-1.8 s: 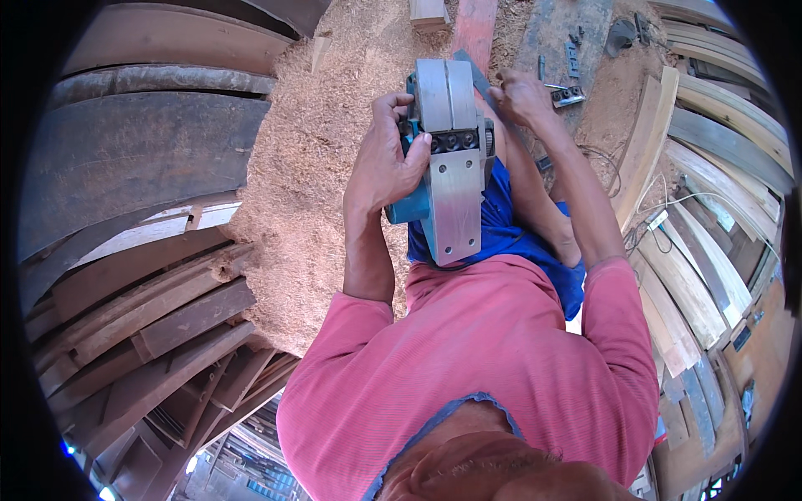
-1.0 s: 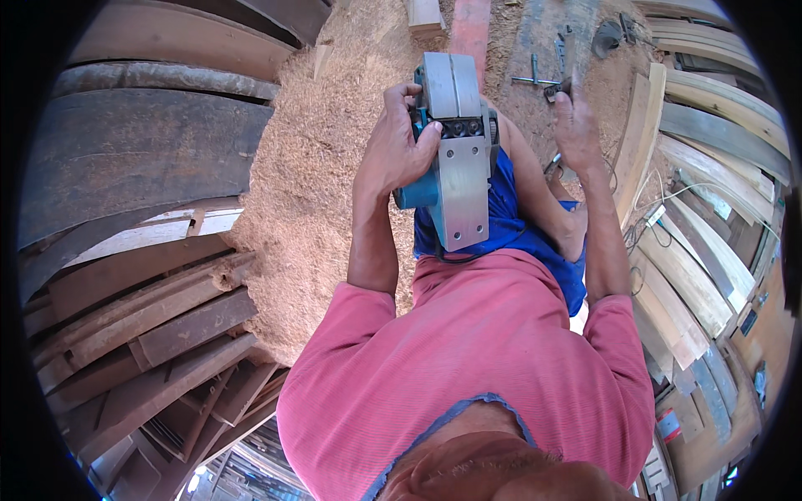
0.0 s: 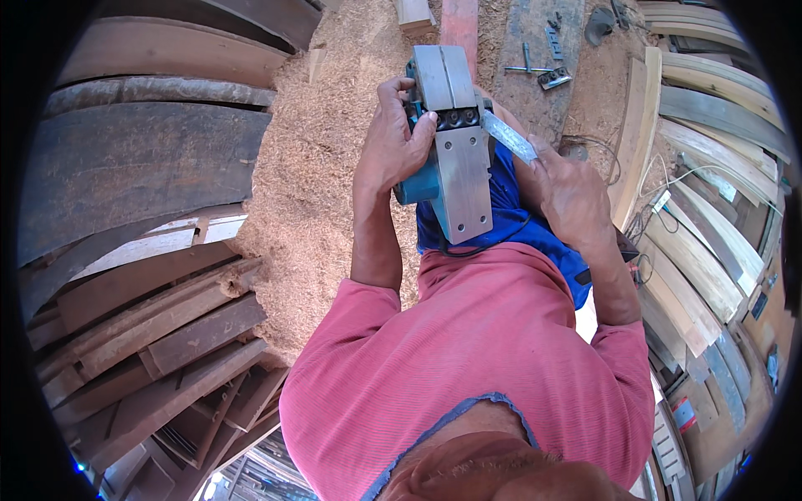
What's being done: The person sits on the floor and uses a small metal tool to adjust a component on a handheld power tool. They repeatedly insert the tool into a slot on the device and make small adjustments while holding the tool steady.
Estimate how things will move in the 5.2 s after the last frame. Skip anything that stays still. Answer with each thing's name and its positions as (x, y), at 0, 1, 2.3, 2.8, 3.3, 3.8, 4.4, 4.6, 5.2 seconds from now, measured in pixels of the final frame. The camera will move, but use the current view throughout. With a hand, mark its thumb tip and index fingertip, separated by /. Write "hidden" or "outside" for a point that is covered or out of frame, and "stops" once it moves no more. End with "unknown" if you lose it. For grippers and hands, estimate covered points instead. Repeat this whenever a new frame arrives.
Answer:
teal electric hand planer: (454, 142) (458, 140) (463, 140) (454, 141) (458, 105) (457, 111) stops
steel try square with black handle: (531, 158) (531, 157) (568, 209) (512, 186) (502, 146) (529, 156) (596, 137) (552, 140) (501, 148)
left hand: (425, 113)/(402, 81) (430, 110)/(408, 81) (452, 136)/(466, 116) (417, 161)/(380, 114) (420, 116)/(379, 73) (414, 82)/(394, 53) (432, 106)/(454, 86) (433, 102)/(452, 81) (426, 95)/(436, 69)
right hand: (538, 166)/(534, 140) (538, 165)/(533, 144) (538, 250)/(546, 232) (500, 200)/(514, 198) (479, 164)/(484, 153) (508, 166)/(515, 164) (627, 197)/(628, 180) (590, 195)/(589, 180) (548, 194)/(545, 178)

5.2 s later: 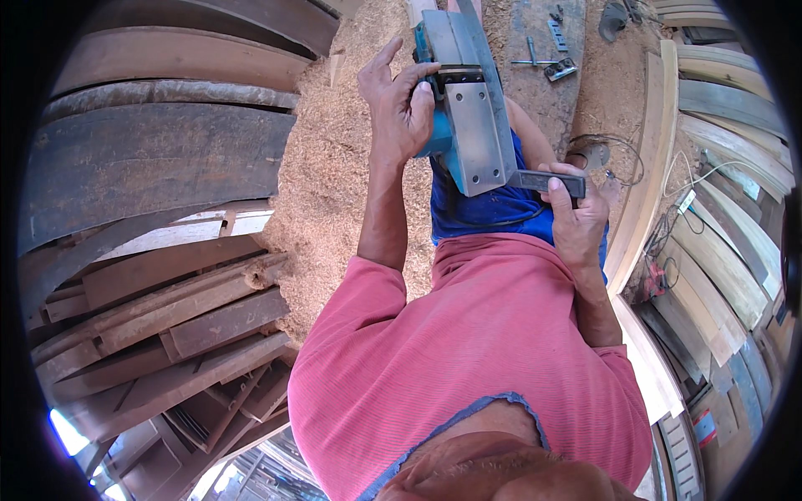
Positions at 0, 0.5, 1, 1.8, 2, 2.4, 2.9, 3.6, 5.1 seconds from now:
steel try square with black handle: (504, 135) (500, 136) (500, 136) (475, 143) (475, 143) (476, 143) (471, 146) stops
left hand: (425, 87)/(435, 64) (431, 88)/(437, 70) (429, 79)/(437, 66) (440, 75)/(425, 61) (439, 73)/(426, 61) (421, 75)/(426, 59) (417, 85)/(438, 70) stops
right hand: (552, 179)/(550, 164) (549, 180)/(546, 166) (551, 178)/(547, 164) (533, 189)/(530, 172) (533, 190)/(530, 172) (533, 191)/(530, 174) (530, 196)/(526, 183) (531, 192)/(525, 175) (525, 195)/(522, 182)

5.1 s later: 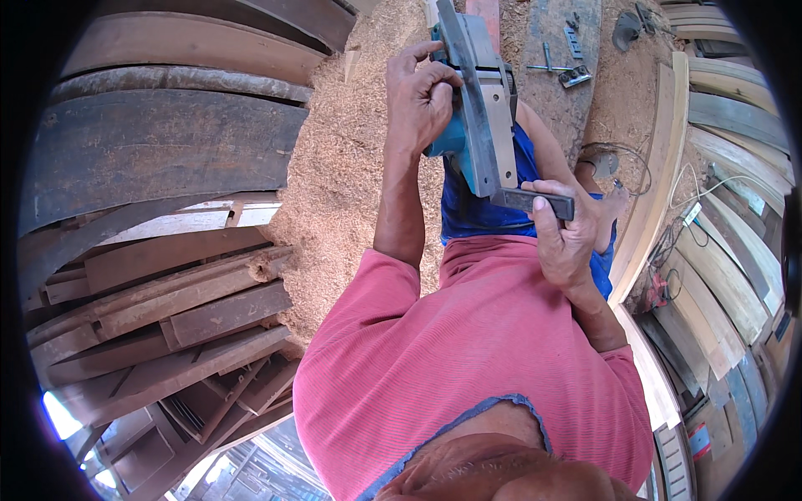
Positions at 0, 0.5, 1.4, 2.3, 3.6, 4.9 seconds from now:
steel try square with black handle: (485, 145) (504, 139) (490, 29) stops
metal T-handle socket wrench: (548, 65) (548, 65) (548, 65) (558, 85) (524, 103) (527, 103)
left hand: (434, 88)/(456, 75) (436, 81)/(452, 67) (449, 79)/(429, 63) (443, 84)/(422, 63) (428, 90)/(441, 73) (439, 88)/(429, 62)
right hand: (538, 198)/(535, 185) (558, 183)/(552, 169) (569, 94)/(573, 78) (552, 76)/(547, 74) (517, 102)/(511, 77) (523, 103)/(517, 80)

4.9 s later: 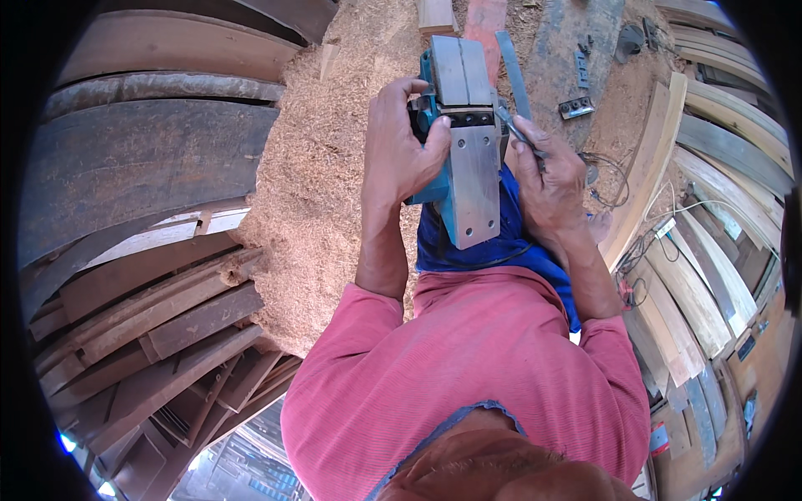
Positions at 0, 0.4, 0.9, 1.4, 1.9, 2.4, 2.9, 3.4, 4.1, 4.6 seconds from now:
steel try square with black handle: (523, 105) (523, 105) (523, 105) (523, 105) (523, 105) (523, 105) (523, 105) (523, 105) (536, 135) (622, 282)
metal T-handle socket wrench: (523, 138) (525, 121) (521, 123) (510, 118) (511, 121) (497, 125) (488, 126) (561, 66) (559, 75) (559, 75)
left hand: (430, 118)/(421, 86) (443, 108)/(417, 78) (442, 108)/(415, 78) (445, 108)/(420, 79) (445, 108)/(421, 80) (447, 107)/(423, 79) (444, 107)/(422, 80) (433, 112)/(427, 75) (432, 115)/(450, 98) (437, 107)/(450, 92)
right hand: (520, 145)/(519, 119) (531, 130)/(519, 104) (531, 137)/(514, 112) (524, 132)/(510, 113) (517, 128)/(516, 113) (502, 132)/(495, 114) (486, 133)/(487, 120) (560, 75)/(553, 63) (561, 150)/(574, 153) (601, 186)/(604, 171)

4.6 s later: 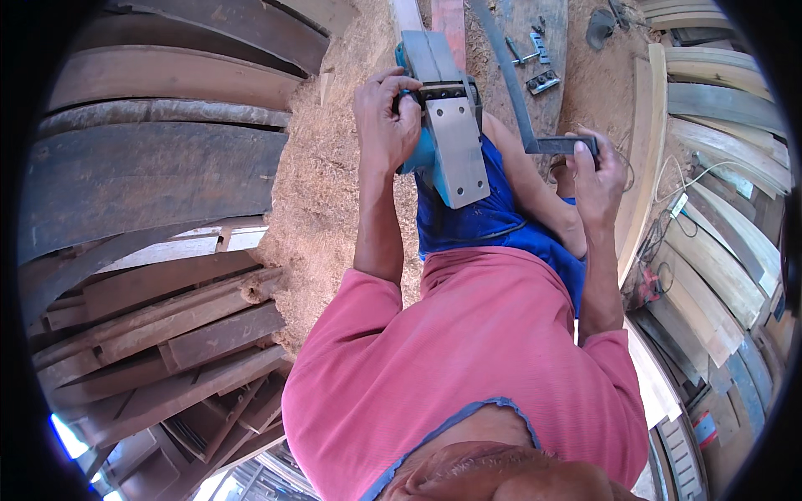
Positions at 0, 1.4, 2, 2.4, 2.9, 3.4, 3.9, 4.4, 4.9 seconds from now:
steel try square with black handle: (520, 110) (478, 164) (491, 164) (479, 162) (481, 160) (481, 159) (483, 156) (486, 158) (451, 163)
right hand: (579, 145)/(579, 131) (542, 196)/(542, 178) (552, 191)/(555, 173) (546, 191)/(546, 174) (544, 194)/(544, 177) (544, 192)/(543, 176) (543, 194)/(543, 177) (551, 195)/(549, 177) (526, 203)/(526, 183)

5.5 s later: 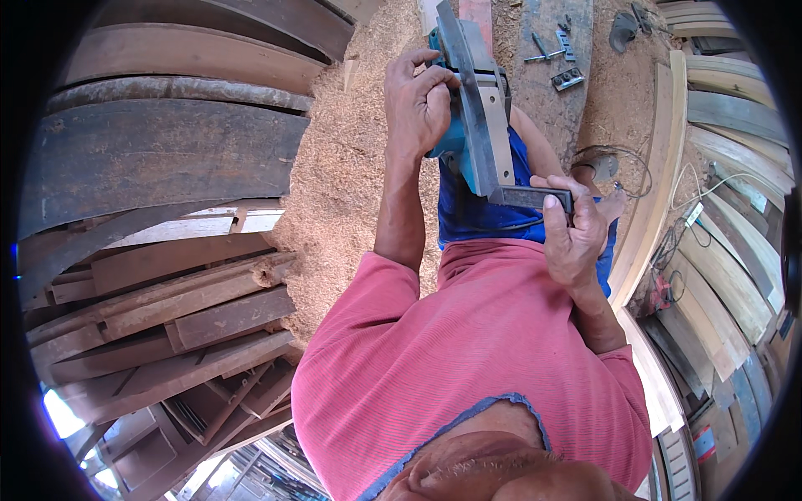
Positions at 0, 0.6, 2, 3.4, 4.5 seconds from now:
steel try square with black handle: (482, 145) (525, 110) (471, 32) stops
metal T-handle socket wrench: (544, 54) (544, 54) (543, 41) (470, 61) (467, 63)
left hand: (439, 90)/(451, 79) (441, 85)/(443, 66) (439, 86)/(422, 68) (434, 81)/(420, 60) (425, 95)/(441, 75)
right hand: (550, 197)/(548, 177) (590, 149)/(587, 136) (549, 53)/(553, 50) (491, 87)/(486, 80) (497, 98)/(481, 70)

